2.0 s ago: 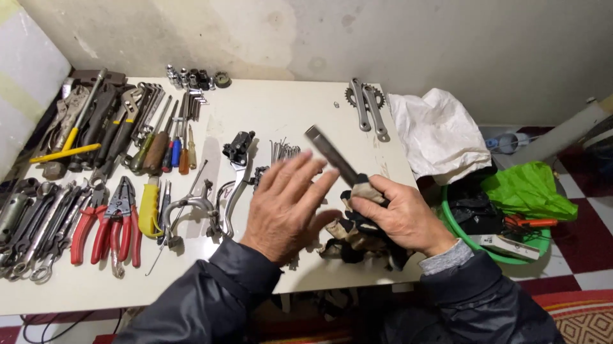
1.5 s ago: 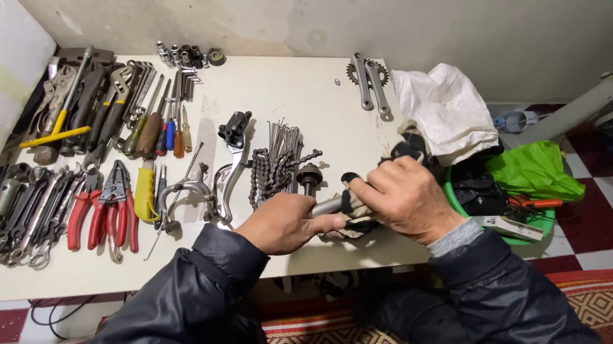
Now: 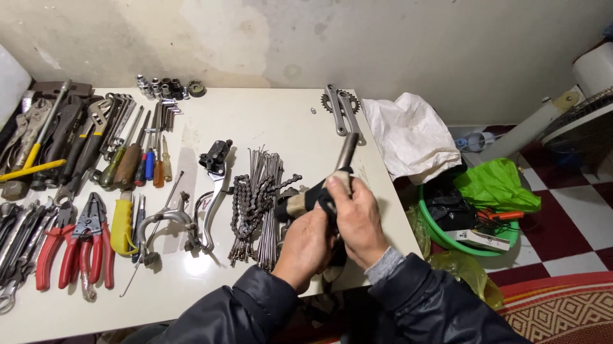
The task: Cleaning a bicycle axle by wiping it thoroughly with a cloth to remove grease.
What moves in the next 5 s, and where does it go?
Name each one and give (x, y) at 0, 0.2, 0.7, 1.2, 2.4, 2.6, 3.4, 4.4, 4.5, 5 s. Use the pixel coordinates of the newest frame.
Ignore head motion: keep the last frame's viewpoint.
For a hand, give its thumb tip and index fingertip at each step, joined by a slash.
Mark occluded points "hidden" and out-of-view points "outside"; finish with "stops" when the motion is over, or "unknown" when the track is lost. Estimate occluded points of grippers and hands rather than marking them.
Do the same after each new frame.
steel tubular bicycle axle: (340, 177) (345, 199) (320, 229) (332, 227) (340, 207) (337, 204) (345, 202) (349, 200) (347, 204) (360, 219)
black and beige striped cloth: (316, 203) (339, 182) (333, 168) (353, 186) (366, 193) (351, 202) (332, 206) (336, 194) (336, 197) (356, 195)
left hand: (322, 200)/(331, 233) (335, 213)/(339, 249) (315, 214)/(330, 235) (323, 220)/(327, 256) (330, 219)/(336, 240) (330, 214)/(333, 238) (333, 219)/(344, 250) (338, 228)/(344, 242) (340, 229)/(345, 239) (348, 226)/(365, 251)
right hand: (332, 177)/(327, 190) (363, 143)/(358, 161) (316, 226)/(311, 201) (332, 209)/(333, 212) (406, 147)/(376, 144) (376, 183)/(339, 191) (379, 172)/(340, 168) (390, 149)/(355, 143) (382, 152)/(359, 147) (374, 161)/(372, 143)

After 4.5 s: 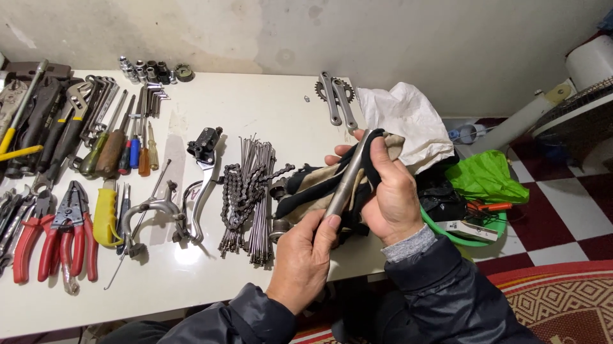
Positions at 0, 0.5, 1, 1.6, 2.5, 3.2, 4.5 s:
steel tubular bicycle axle: (342, 193) (355, 208) (352, 206) (358, 209) (358, 208) (354, 204) (359, 209)
black and beige striped cloth: (330, 186) (351, 185) (350, 189) (352, 192) (353, 188) stops
left hand: (335, 219)/(339, 229) (342, 215)/(359, 241) (347, 227)/(336, 243) (351, 226)/(345, 253) (346, 218)/(354, 247) (346, 227)/(333, 245) (348, 220)/(353, 247)
right hand: (379, 140)/(355, 135) (370, 149)/(368, 131) (368, 147)/(370, 146) (374, 149)/(374, 141) (381, 147)/(383, 139) (376, 145)/(378, 144) (382, 148)/(383, 144)

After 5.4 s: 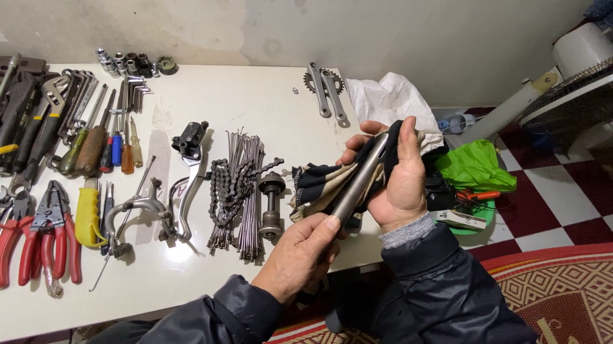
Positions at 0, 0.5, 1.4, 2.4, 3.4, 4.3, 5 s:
steel tubular bicycle axle: (352, 194) (349, 188) (320, 190) (309, 188) (315, 174) (317, 181) (314, 182)
black and beige striped cloth: (343, 179) (339, 180) (362, 202) (359, 209) (363, 179) (386, 154) (388, 161)
left hand: (335, 218)/(345, 239) (335, 214)/(337, 235) (303, 206)/(301, 200) (293, 204)/(288, 195) (291, 190)/(292, 189) (290, 189)/(292, 201) (287, 191)/(291, 200)
right hand: (413, 119)/(364, 127) (394, 131)/(349, 133) (381, 150)/(367, 148) (376, 165)/(362, 162) (427, 133)/(381, 130) (464, 139)/(410, 126) (452, 142)/(398, 130)

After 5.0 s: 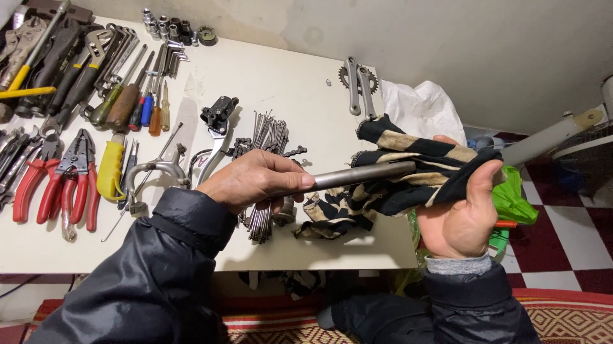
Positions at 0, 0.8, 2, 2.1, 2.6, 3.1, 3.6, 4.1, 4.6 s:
steel tubular bicycle axle: (340, 178) (341, 183) (339, 184) (340, 184) (338, 186) (332, 192) (344, 203) (354, 182) (387, 166)
black and beige striped cloth: (421, 170) (416, 176) (410, 181) (411, 181) (439, 177) (346, 202) (359, 202) (425, 172) (379, 180)
left hand: (312, 182)/(313, 191) (310, 188)/(311, 190) (313, 192)/(311, 188) (315, 193)/(311, 188) (318, 198)/(313, 189) (321, 200)/(313, 190) (334, 203)/(321, 221) (339, 194)/(336, 219) (368, 193)/(356, 217)
right hand: (497, 162)/(438, 140) (483, 160)/(428, 144) (473, 159)/(417, 142) (474, 158)/(416, 142) (509, 197)/(458, 137) (359, 196)/(342, 180) (369, 181)/(365, 186) (416, 150)/(421, 146) (370, 175)/(365, 167)

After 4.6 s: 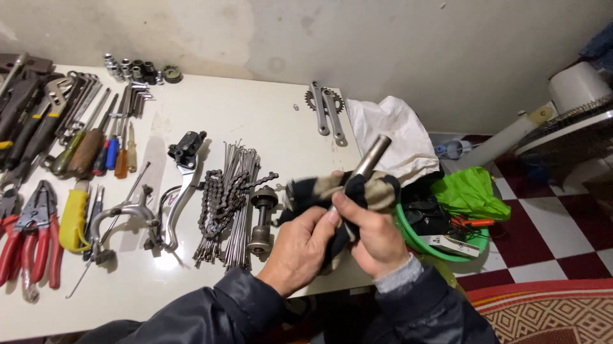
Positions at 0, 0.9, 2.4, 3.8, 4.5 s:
steel tubular bicycle axle: (351, 184) (349, 224) (355, 227) (352, 224) (348, 219)
black and beige striped cloth: (345, 199) (369, 200) (385, 191) (374, 192) (361, 187)
left hand: (335, 214)/(327, 238) (349, 232)/(339, 259) (346, 221)/(350, 254) (342, 226)/(341, 263) (338, 219)/(347, 253)
right hand: (335, 196)/(330, 188) (383, 149)/(382, 170) (427, 141)/(392, 160) (410, 141)/(404, 154) (384, 149)/(366, 164)

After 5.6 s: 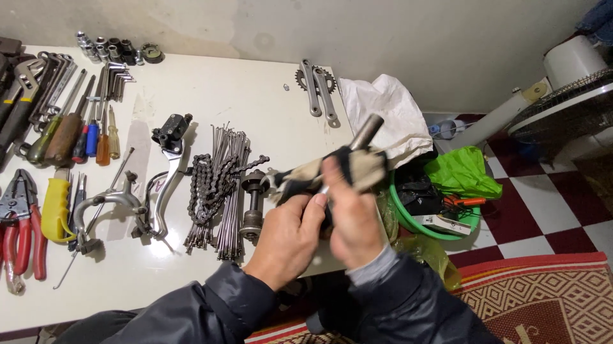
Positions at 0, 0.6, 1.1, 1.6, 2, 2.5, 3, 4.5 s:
steel tubular bicycle axle: (340, 170) (343, 183) (341, 188) (344, 182) (347, 173) (300, 187) (291, 180) (343, 187)
black and beige striped cloth: (330, 177) (348, 165) (348, 160) (347, 157) (350, 163) (305, 201) (299, 213) (345, 171)
left hand: (321, 197)/(315, 224) (322, 197)/(317, 230) (319, 195)/(328, 235) (317, 196)/(326, 234) (306, 180)/(296, 199) (304, 145)/(299, 146) (289, 142)/(289, 151) (334, 225)/(328, 221)
right hand: (326, 159)/(301, 171) (356, 145)/(334, 155) (361, 133)/(349, 138) (368, 127)/(348, 134) (311, 168)/(317, 162) (275, 221)/(285, 207) (274, 234)/(276, 216) (353, 145)/(350, 160)

